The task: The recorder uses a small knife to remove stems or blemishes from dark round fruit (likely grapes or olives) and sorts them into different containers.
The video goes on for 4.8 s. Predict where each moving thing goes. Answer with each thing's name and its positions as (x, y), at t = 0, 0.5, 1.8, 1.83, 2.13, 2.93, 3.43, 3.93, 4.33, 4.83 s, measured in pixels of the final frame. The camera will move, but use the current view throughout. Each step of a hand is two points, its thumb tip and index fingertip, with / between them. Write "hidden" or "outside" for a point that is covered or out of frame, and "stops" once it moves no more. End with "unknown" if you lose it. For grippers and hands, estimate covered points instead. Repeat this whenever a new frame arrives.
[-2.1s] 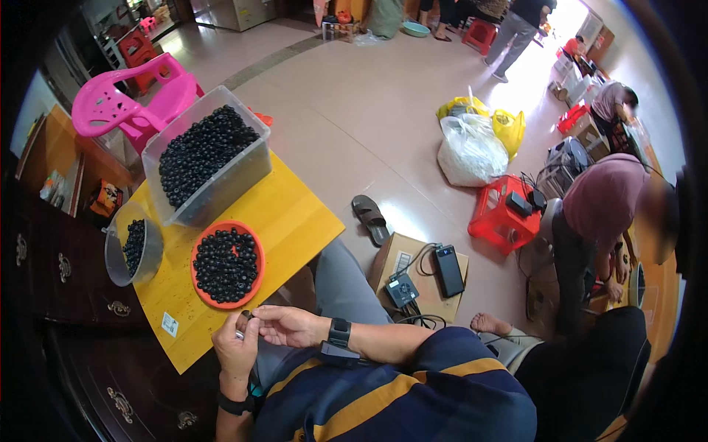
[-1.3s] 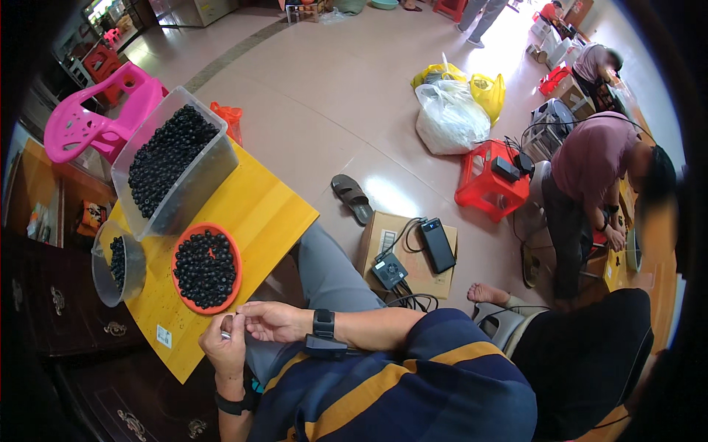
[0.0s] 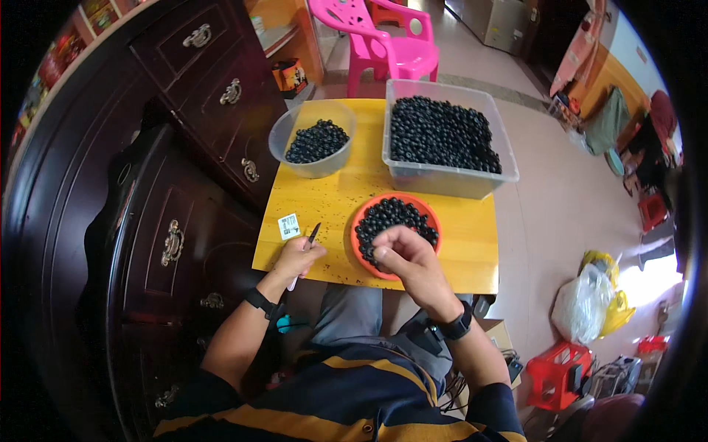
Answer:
small white-handled knife: (305, 250) (312, 248) (312, 246) (312, 245) (314, 239) (345, 209) (359, 218) (359, 222) (360, 214) (361, 203)
left hand: (323, 248)/(318, 252) (328, 251)/(322, 255) (327, 250)/(322, 254) (327, 250)/(323, 254) (326, 244)/(323, 235) (345, 214)/(346, 203) (356, 227)/(360, 214) (353, 225)/(356, 213) (373, 231)/(379, 218) (354, 208)/(360, 199)
right hand: (380, 246)/(378, 243) (337, 202)/(342, 176) (385, 241)/(396, 212) (386, 239)/(397, 210) (392, 239)/(409, 213) stops

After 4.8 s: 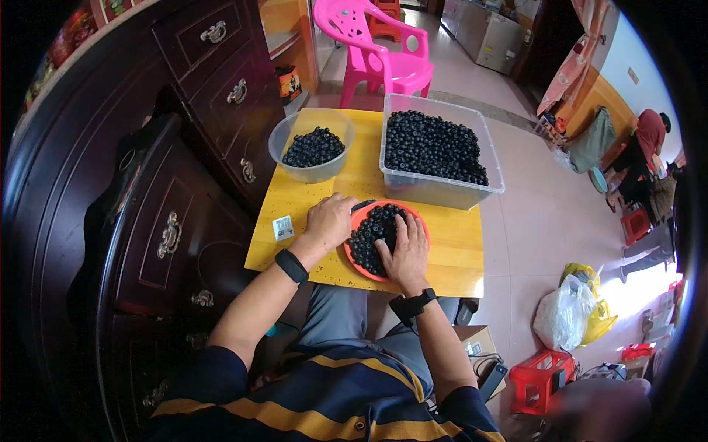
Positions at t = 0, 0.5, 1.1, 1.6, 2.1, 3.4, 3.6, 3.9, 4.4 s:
small white-handled knife: (354, 208) (351, 217) (348, 229) (343, 235) (333, 246) stops
handful of dark round fruit: hidden hidden hidden hidden hidden hidden (399, 228) (408, 230) (397, 248)
left hand: (347, 212)/(353, 204) (359, 226)/(366, 221) (341, 231)/(344, 218) (336, 238)/(338, 227) (328, 249)/(329, 239) (325, 252)/(327, 244) stops
right hand: (381, 242)/(401, 215) (379, 240)/(402, 216) (373, 246)/(382, 222) (377, 242)/(387, 226) (380, 237)/(385, 227) (389, 226)/(394, 225) (393, 218)/(396, 221) (419, 206)/(409, 213) (409, 229)/(394, 223)

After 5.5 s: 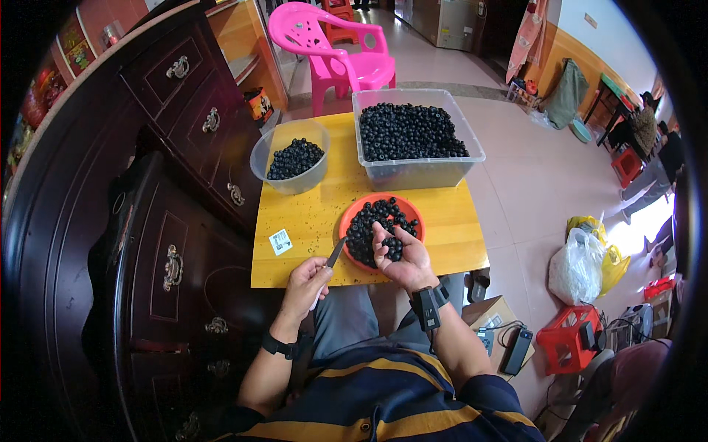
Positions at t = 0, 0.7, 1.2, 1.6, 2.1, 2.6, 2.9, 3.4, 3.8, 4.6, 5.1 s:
small white-handled knife: (331, 262) (364, 283) (374, 288) (357, 287) (356, 290) (358, 289) (363, 289) (361, 282) (350, 287) (339, 294) hidden
handful of dark round fruit: (393, 248) (394, 288) (396, 297) (385, 306) (381, 307) (381, 308) (385, 310) (390, 303) (382, 306) (368, 317) (368, 315)
single dark round fruit: hidden hidden hidden (372, 288) (370, 289) (372, 289) (377, 288) (382, 281) (371, 287) (352, 299) (356, 300)
left hand: (330, 269)/(331, 265) (378, 290)/(375, 275) (380, 291)/(381, 279) (374, 291)/(368, 287) (373, 293)/(367, 290) (377, 293)/(376, 284) (382, 291)/(381, 284) (382, 283)/(379, 278) (368, 289)/(364, 287) (352, 300)/(338, 304) (519, 348)/(533, 325)
right hand: (398, 228)/(377, 223) (404, 262)/(378, 257) (404, 272)/(386, 271) (386, 283)/(375, 283) (378, 282)/(374, 286) (380, 284)/(370, 288) (383, 283)/(374, 288) (387, 277)/(384, 281) (378, 283)/(373, 286) (360, 293)/(357, 298) (360, 295)/(357, 301)

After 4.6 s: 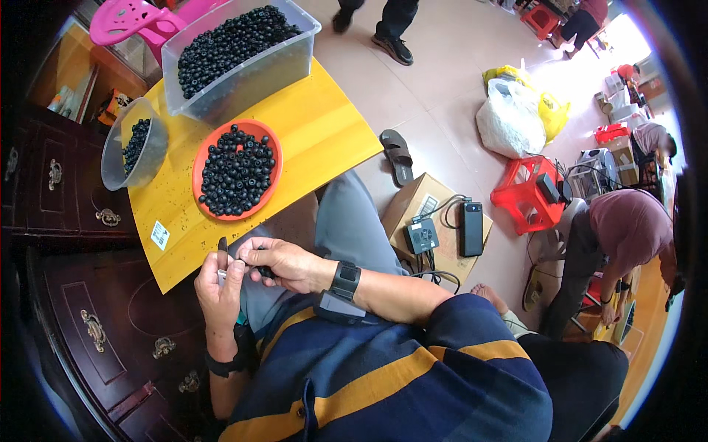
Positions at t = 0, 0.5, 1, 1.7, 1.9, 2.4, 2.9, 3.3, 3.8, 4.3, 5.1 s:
small white-handled knife: (222, 263) hidden hidden (237, 268) (242, 270) (249, 267) (241, 263) (249, 264) (235, 260) (147, 194) (189, 269)
handful of dark round fruit: (264, 271) (272, 264) (271, 266) (274, 266) (275, 268) (277, 269) (275, 267) (276, 266) (267, 264) (273, 254) (240, 175)
single dark round fruit: (238, 261) (252, 254) (251, 258) (253, 262) (255, 264) (254, 262) (253, 260) (250, 258) (247, 256) hidden hidden
left hand: (238, 262)/(228, 273) (456, 255)/(467, 217) (475, 275)/(485, 246) (253, 268)/(241, 273) (262, 270)/(246, 275) (265, 268)/(248, 278) (262, 265)/(244, 268) (265, 266)/(248, 274) (251, 262)/(237, 254) (161, 196)/(153, 197) (200, 264)/(199, 262)
right hand: (242, 250)/(242, 258) (253, 247)/(253, 255) (253, 247)/(255, 255) (256, 251)/(254, 255) (255, 250)/(253, 252) (256, 251)/(255, 253) (254, 245)/(253, 250) (256, 249)/(256, 249) (248, 241)/(245, 247) (258, 226)/(255, 237) (239, 180)/(234, 162)

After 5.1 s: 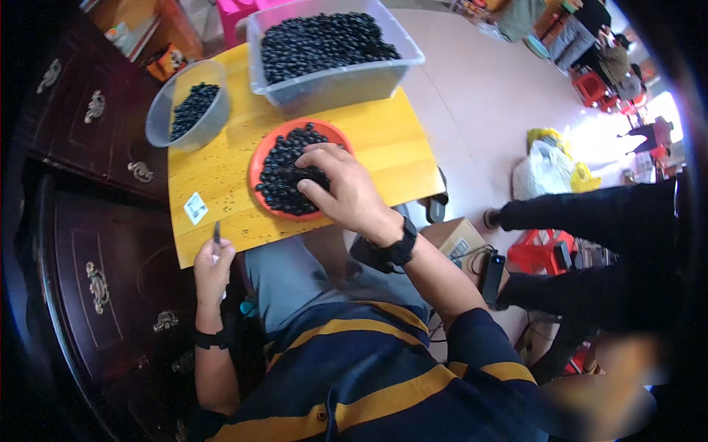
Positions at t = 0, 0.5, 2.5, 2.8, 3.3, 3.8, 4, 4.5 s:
small white-handled knife: (217, 250) (211, 251) (234, 259) (238, 293) (245, 304) (258, 297) (273, 296) (274, 293)
left hand: (231, 248)/(229, 245) (223, 244)/(222, 247) (247, 262)/(239, 256) (254, 291)/(246, 286) (259, 302)/(252, 298) (272, 298)/(266, 296) (286, 298)/(279, 296) (285, 293)/(281, 295)
right hand: (310, 181)/(311, 162) (510, 221)/(509, 224) (388, 168)/(387, 146) (266, 211)/(255, 189) (271, 187)/(269, 177) (272, 186)/(273, 174) stops

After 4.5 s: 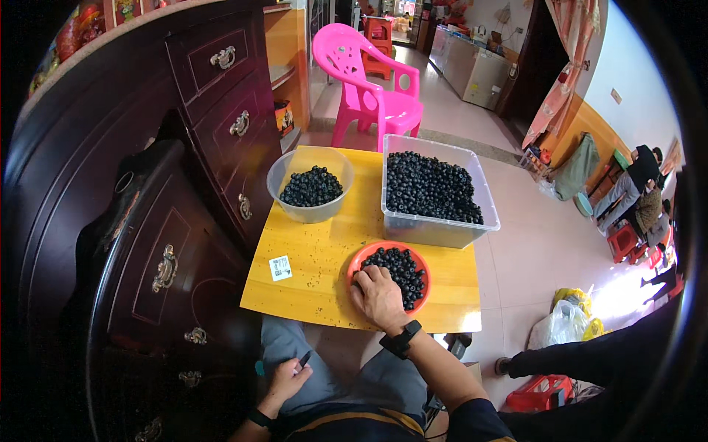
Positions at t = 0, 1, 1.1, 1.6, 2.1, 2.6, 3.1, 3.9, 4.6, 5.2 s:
small white-handled knife: (300, 366) (297, 362) (297, 361) (302, 357) (298, 362) (297, 362) (300, 362) (307, 362) (341, 354) (335, 354)
handful of dark round fruit: hidden hidden hidden hidden hidden (367, 283) (406, 278) (402, 307) (365, 354) (358, 359)
left hand: (310, 370)/(305, 370) (308, 364)/(301, 364) (307, 364)/(300, 364) (310, 361)/(298, 365) (310, 365)/(298, 370) (307, 365)/(295, 368) (305, 367)/(294, 369) (314, 372)/(307, 368) (355, 357)/(347, 344) (344, 356)/(337, 348)
right hand: (355, 287)/(360, 279) (360, 276)/(363, 267) (357, 277)/(360, 266) (355, 271)/(363, 268) (361, 274)/(359, 270) (366, 272)/(365, 270) (408, 255)/(399, 259) (411, 286)/(402, 276) (363, 329)/(345, 325) (354, 338)/(336, 338)

